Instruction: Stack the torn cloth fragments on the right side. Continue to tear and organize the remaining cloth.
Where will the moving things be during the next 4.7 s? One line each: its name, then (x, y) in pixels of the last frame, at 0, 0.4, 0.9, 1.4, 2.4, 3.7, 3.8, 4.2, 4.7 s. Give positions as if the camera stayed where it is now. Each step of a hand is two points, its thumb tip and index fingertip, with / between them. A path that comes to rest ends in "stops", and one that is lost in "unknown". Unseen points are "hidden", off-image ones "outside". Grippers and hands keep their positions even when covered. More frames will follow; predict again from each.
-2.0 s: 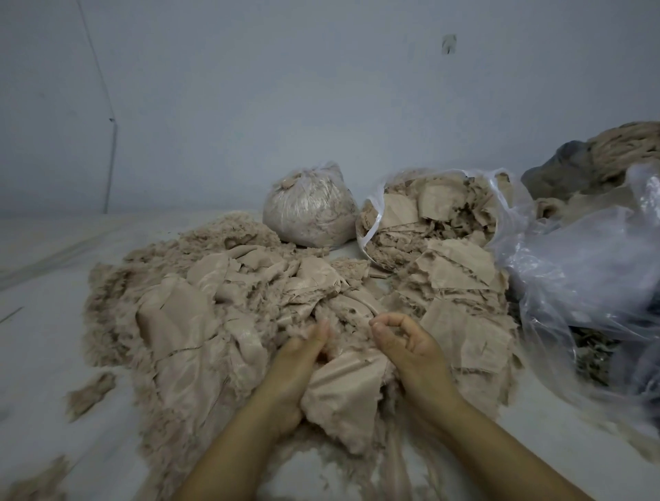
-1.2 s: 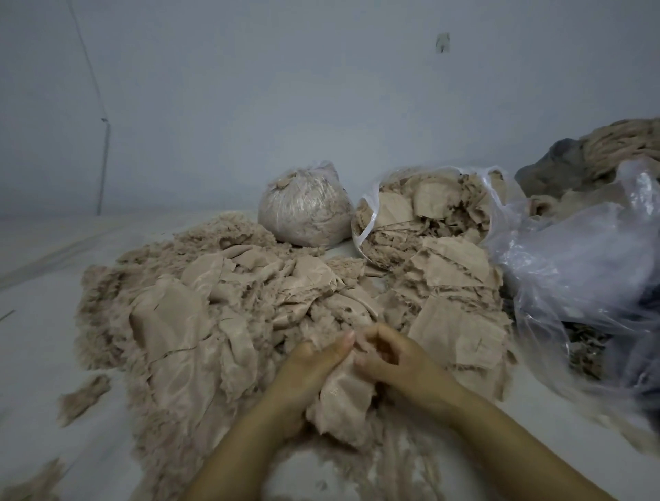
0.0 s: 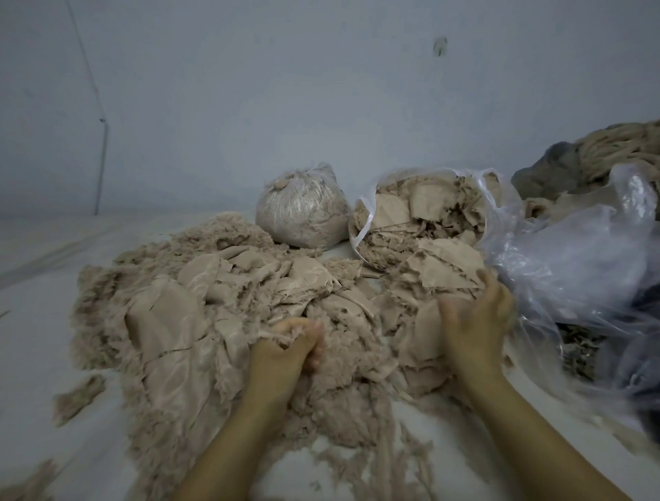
beige cloth fragment: (433, 331) (455, 328) (455, 328) (455, 328) (455, 328) hidden hidden hidden hidden
beige cloth fragment with dark line: (345, 413) (346, 385) (371, 387) (370, 396) (379, 366) (429, 325) (446, 329) stops
frayed beige cloth fragment: hidden hidden hidden hidden hidden hidden (354, 351) (359, 352) (363, 376)
left hand: (322, 323)/(323, 339) (319, 357)/(331, 352) (344, 338)/(351, 346) (336, 330)/(341, 347) (369, 341)/(371, 352) (343, 339)/(353, 340) (344, 337)/(354, 337) (329, 339)/(332, 350) (346, 362)/(354, 361)
right hand: (440, 293)/(471, 270) (356, 342)/(363, 351) (381, 309)/(373, 312) (373, 321)/(355, 327) (373, 318)/(361, 315) (429, 300)/(424, 284) (352, 339)/(356, 343) (383, 320)/(379, 330) (349, 339)/(358, 338)

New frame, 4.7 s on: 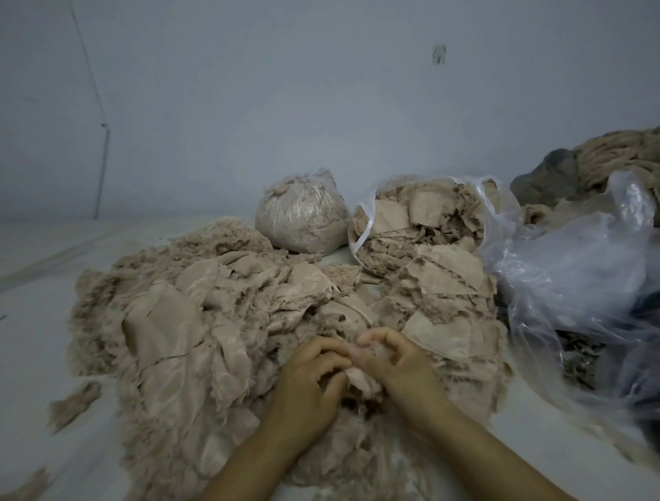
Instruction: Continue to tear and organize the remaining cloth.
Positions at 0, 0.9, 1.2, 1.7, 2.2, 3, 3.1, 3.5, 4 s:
frayed beige cloth fragment: (361, 382) (359, 365) (359, 373) (350, 372) (370, 356) (383, 392) (376, 389) (401, 333) (442, 340)
left hand: (344, 368)/(352, 367) (327, 333)/(333, 321) (343, 342)/(354, 343) (321, 326)/(331, 352) (305, 320)/(319, 357) (364, 358)/(357, 349) (338, 342)/(346, 356) (339, 348)/(335, 356) (304, 325)/(307, 341)
right hand: (347, 345)/(356, 344) (362, 338)/(352, 345) (365, 318)/(344, 331) (359, 327)/(348, 344) (391, 307)/(379, 336) (351, 348)/(350, 370) (353, 346)/(358, 373) (412, 295)/(414, 295) (349, 355)/(348, 364)

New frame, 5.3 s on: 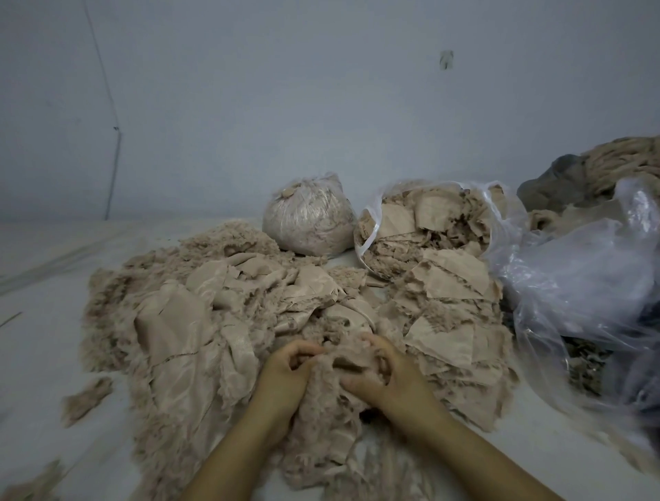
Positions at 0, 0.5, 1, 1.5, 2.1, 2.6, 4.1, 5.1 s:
shiny beige cloth fragment: (345, 377) (366, 391) (367, 386) (378, 370) (371, 386) (389, 374) (351, 396) (451, 325)
left hand: (321, 358)/(327, 353) (320, 355)/(330, 343) (340, 362)/(350, 362) (304, 319)/(312, 338) (347, 351)/(345, 371) (330, 331)/(330, 341) (342, 340)/(355, 348) (332, 352)/(323, 368)
right hand: (340, 380)/(347, 342) (367, 339)/(375, 356) (365, 338)/(368, 346) (380, 333)/(367, 334) (360, 344)/(361, 356) (378, 332)/(371, 348) (345, 352)/(356, 371) (475, 305)/(486, 291)

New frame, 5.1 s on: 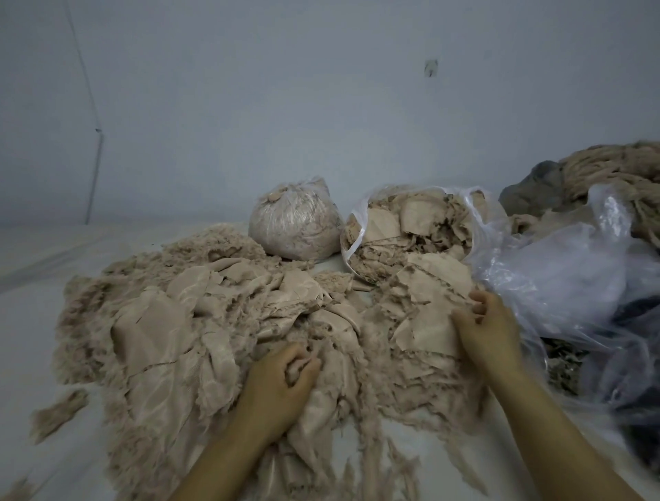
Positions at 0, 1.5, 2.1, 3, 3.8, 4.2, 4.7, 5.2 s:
shiny beige cloth fragment: (435, 329) (437, 351) (444, 356) (449, 337) stops
wide beige cloth fragment: hidden hidden hidden (317, 442) (348, 429) (342, 422) (331, 428) (337, 443)
left hand: (317, 358)/(308, 375) (446, 445)/(453, 448) (354, 449)/(369, 458) (320, 398)/(320, 378) (318, 352)/(327, 380) (296, 350)/(299, 348) (307, 354)/(320, 370) (314, 360)/(324, 363)
right hand: (459, 309)/(469, 294) (458, 353)/(443, 346) (455, 382)/(438, 360) (348, 424)/(343, 404) (339, 373)/(328, 379) (322, 394)/(326, 380) (341, 380)/(348, 380) (327, 404)/(328, 395)

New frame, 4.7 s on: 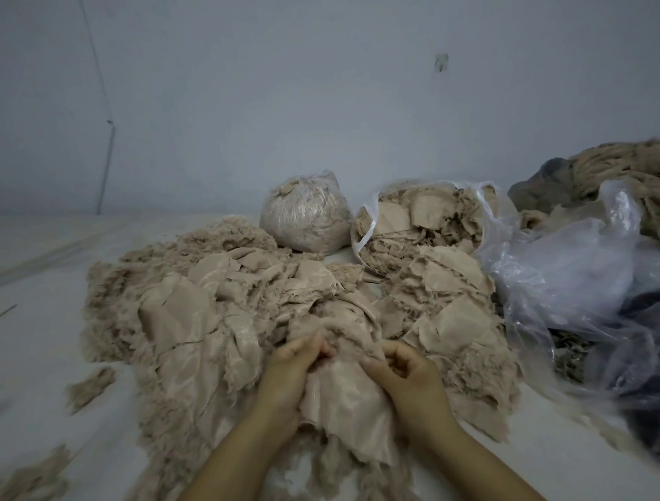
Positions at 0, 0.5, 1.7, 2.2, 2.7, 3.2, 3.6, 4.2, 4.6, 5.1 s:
wide beige cloth fragment: (349, 403) (356, 414) (313, 371) (331, 350) (369, 342) (448, 332) (467, 337) stops
long beige cloth fragment: hidden hidden hidden hidden hidden (329, 398) (327, 397) (325, 401) (319, 386) (333, 377)
left hand: (325, 336)/(337, 351) (331, 342)/(341, 345) (288, 309)/(298, 318) (305, 276)/(318, 285) (345, 297)/(352, 307) (330, 339)/(312, 344) (309, 349)/(306, 347) (312, 357)/(316, 353) (300, 336)/(311, 335) (313, 341)/(329, 348)
right hand: (356, 361)/(363, 361) (345, 380)/(347, 373) (343, 362)/(357, 401) (311, 405)/(313, 407) (366, 325)/(363, 327) (464, 313)/(470, 305) (333, 381)/(340, 388) (344, 382)/(350, 390) (336, 357)/(328, 331) (340, 339)/(322, 333)

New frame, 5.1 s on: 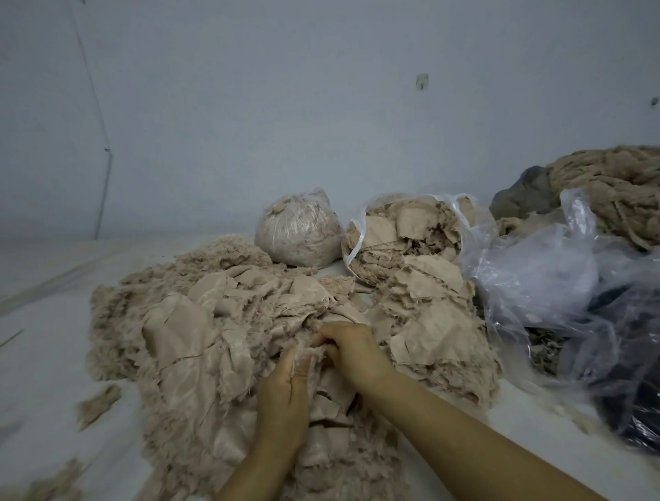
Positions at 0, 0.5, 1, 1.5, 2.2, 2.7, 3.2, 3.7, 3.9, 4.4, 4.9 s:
long beige cloth fragment: (325, 382) (332, 380) (317, 394) (329, 392) (337, 395) (341, 397) (348, 372) (416, 319) (422, 329) (432, 331) (432, 331)
smooth beige cloth fragment: hidden hidden hidden hidden hidden hidden hidden (305, 439) (298, 434) (346, 398) (325, 391)
left hand: (304, 348)/(319, 355) (300, 342)/(314, 372) (315, 332)/(310, 331) (328, 369)/(314, 339) (304, 343)/(318, 343) (313, 336)/(323, 349) (319, 342)/(337, 360) (289, 345)/(278, 363) (294, 341)/(305, 380) (273, 342)/(270, 361) (318, 353)/(327, 360)
right hand: (331, 347)/(315, 342) (363, 341)/(345, 329) (342, 388)/(336, 392) (340, 345)/(351, 371) (333, 351)/(328, 359) (352, 342)/(340, 351) (381, 318)/(369, 334) (429, 294)/(425, 293) (418, 309)/(441, 281) (355, 362)/(360, 380) (338, 370)/(342, 394)

